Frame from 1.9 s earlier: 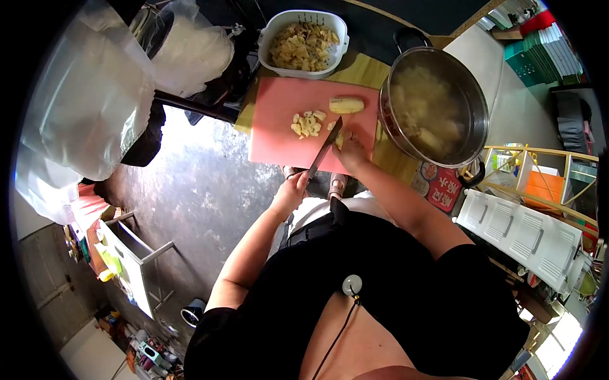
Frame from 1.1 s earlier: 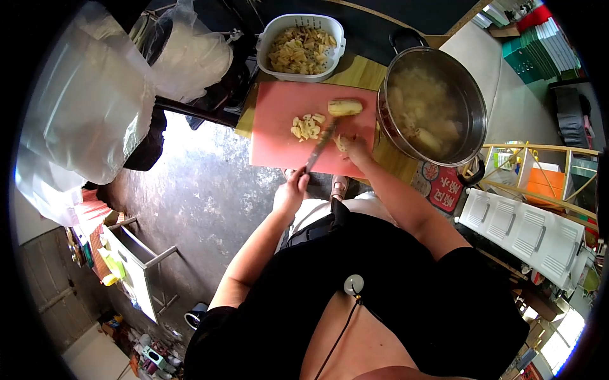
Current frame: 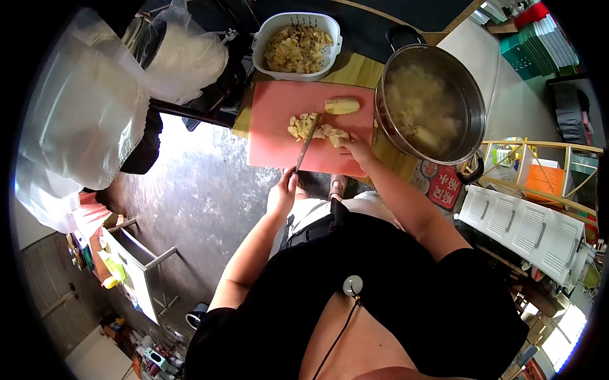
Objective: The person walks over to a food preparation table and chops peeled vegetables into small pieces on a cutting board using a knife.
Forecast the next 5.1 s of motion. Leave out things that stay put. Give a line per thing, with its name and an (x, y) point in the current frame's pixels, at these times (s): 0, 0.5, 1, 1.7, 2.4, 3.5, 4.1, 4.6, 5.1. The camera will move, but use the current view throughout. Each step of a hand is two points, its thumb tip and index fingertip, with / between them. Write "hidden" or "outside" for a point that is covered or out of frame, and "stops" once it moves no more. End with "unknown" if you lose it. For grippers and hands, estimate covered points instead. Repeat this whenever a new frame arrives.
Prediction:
cleaver with dark handle: (305, 146) (304, 145) (320, 152) (330, 150) (329, 150) (317, 149) (314, 150) (329, 154) (307, 145)
left hand: (296, 176)/(293, 169) (293, 177)/(295, 172) (301, 179)/(307, 179) (314, 176)/(312, 169) (312, 176)/(314, 179) (300, 178)/(305, 178) (298, 173)/(300, 185) (312, 181)/(311, 173) (291, 171)/(297, 180)
right hand: (338, 139)/(339, 135) (342, 141)/(344, 132) (347, 137)/(347, 131) (344, 143)/(353, 132) (342, 144)/(349, 133) (345, 149)/(352, 135) (349, 146)/(355, 132) (339, 150)/(350, 135) (344, 142)/(346, 129)

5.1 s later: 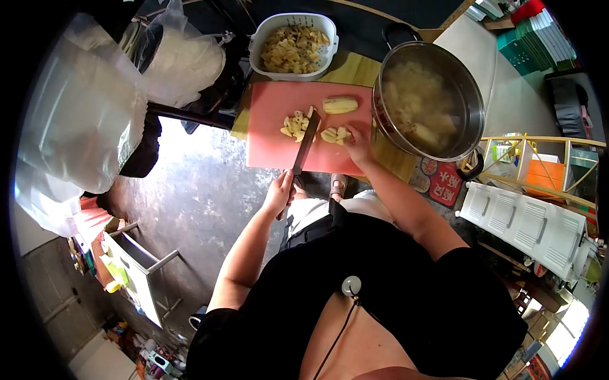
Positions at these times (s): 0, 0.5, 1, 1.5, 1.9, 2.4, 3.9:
cleaver with dark handle: (305, 145) (312, 150) (315, 152) (316, 154) (300, 151) (310, 155) (303, 143)
short peeled lotus root chunk: (343, 135) (352, 130) (357, 127) (357, 127) (357, 127) (357, 127) (338, 138)
right hand: (343, 141)/(344, 129) (354, 133)/(354, 121) (333, 148)/(331, 137) (340, 136)/(338, 135) (335, 143)/(333, 139) (337, 144)/(336, 141) (339, 142)/(344, 136)

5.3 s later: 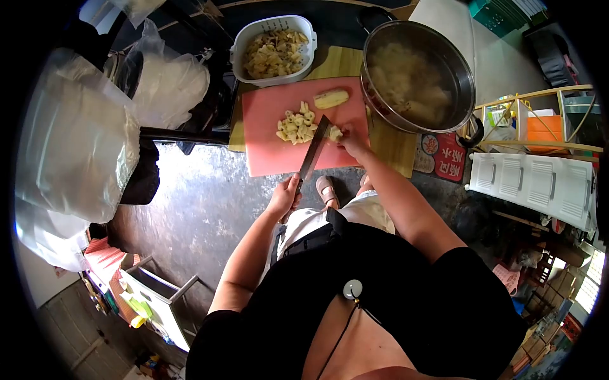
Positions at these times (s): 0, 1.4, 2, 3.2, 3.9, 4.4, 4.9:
cleaver with dark handle: (313, 150) (327, 148) (324, 148) (320, 145) (331, 147) (316, 144) (322, 148)
left hand: (297, 173)/(301, 186) (310, 173)/(309, 168) (308, 176)/(306, 170) (303, 173)/(299, 166) (313, 175)/(312, 171) (296, 166)/(300, 176) (306, 174)/(307, 177)
right hand: (335, 137)/(339, 132) (340, 137)/(346, 127) (338, 133)/(342, 127) (339, 144)/(342, 138) (345, 132)/(345, 135) (350, 133)/(350, 130) (346, 138)/(345, 135)

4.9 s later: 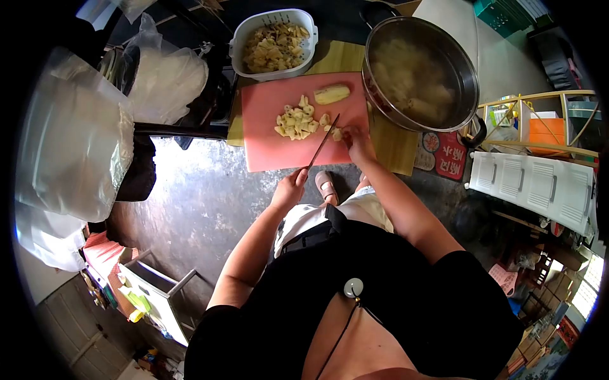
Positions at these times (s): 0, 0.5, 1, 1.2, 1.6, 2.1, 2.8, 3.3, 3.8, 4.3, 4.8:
cleaver with dark handle: (322, 144) (320, 142) (329, 146) (329, 143) (311, 140) (311, 144) (315, 148) (300, 152) (326, 138) (326, 140) (325, 144)
left hand: (305, 171)/(306, 173) (304, 172)/(304, 169) (310, 175)/(309, 171) (309, 175)/(309, 170) (294, 170)/(300, 173) (295, 174)/(300, 178) (299, 174)/(304, 178) (286, 177)/(293, 180) (307, 170)/(309, 165) (305, 162)/(310, 170) (309, 168)/(310, 174)
right hand: (346, 134)/(345, 131) (350, 130)/(351, 127) (344, 134)/(347, 129) (345, 133)/(347, 128) (329, 136)/(325, 126) (337, 136)/(337, 128) (351, 140)/(350, 132) (339, 120)/(338, 113) (347, 132)/(348, 128) stops

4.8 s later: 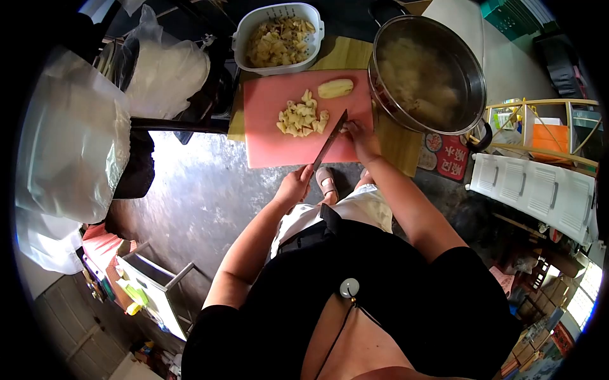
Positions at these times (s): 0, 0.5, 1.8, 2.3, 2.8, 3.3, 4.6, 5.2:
cleaver with dark handle: (328, 142) (279, 136) (354, 89) (321, 74) (287, 143) (361, 88) (293, 130) (313, 126)
long peeled lotus root: (335, 88) (335, 88) (335, 88) (335, 88) (335, 88) (335, 88) (321, 120) (323, 120)
pile of chopped lotus root: (302, 116) (309, 115) (367, 46) (408, 76) hidden hidden hidden hidden
left hand: (311, 167)/(312, 172) (265, 168)/(279, 184) (341, 94)/(353, 117) (292, 113)/(315, 136) (275, 169)/(291, 172) (331, 120)/(344, 150) (279, 168)/(286, 164) (300, 157)/(295, 147)
right hand: (352, 133)/(347, 128) (331, 125)/(332, 112) (364, 44)/(375, 34) (422, 67)/(424, 55) (308, 122)/(310, 108) (396, 61)/(398, 54) (324, 133)/(325, 107) (318, 128)/(328, 113)

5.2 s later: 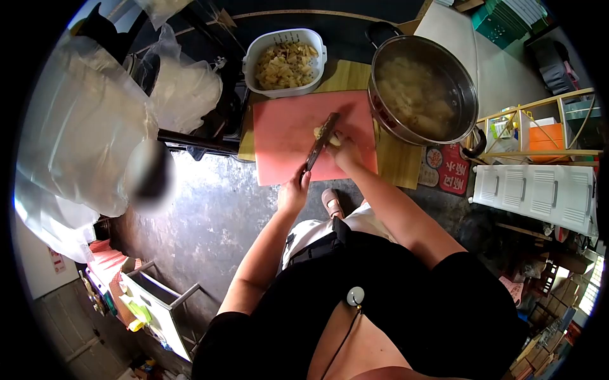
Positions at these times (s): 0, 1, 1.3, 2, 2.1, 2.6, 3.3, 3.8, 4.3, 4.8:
cleaver with dark handle: (320, 143) (303, 149) (317, 145) (320, 145) (322, 144) (307, 138) (325, 145) (323, 142) (308, 139) (326, 143)
long peeled lotus root: (329, 138) (336, 144) (332, 146) (333, 146) (332, 144) (337, 145) stops
left hand: (308, 172)/(304, 163) (292, 176)/(294, 176) (305, 174)/(306, 171) (304, 173)/(309, 175) (308, 173)/(308, 170) (300, 165)/(306, 169) (313, 173)/(307, 165) (310, 169)/(310, 170) (302, 165)/(307, 171) (313, 171)/(315, 171)
right hand: (324, 146)/(333, 132) (337, 143)/(337, 142) (330, 147)/(335, 138) (339, 137)/(335, 146) (337, 137)/(335, 144) (342, 141)/(344, 144) (335, 142)/(339, 140) (337, 137)/(340, 143) (347, 135)/(345, 145) (339, 137)/(342, 140)

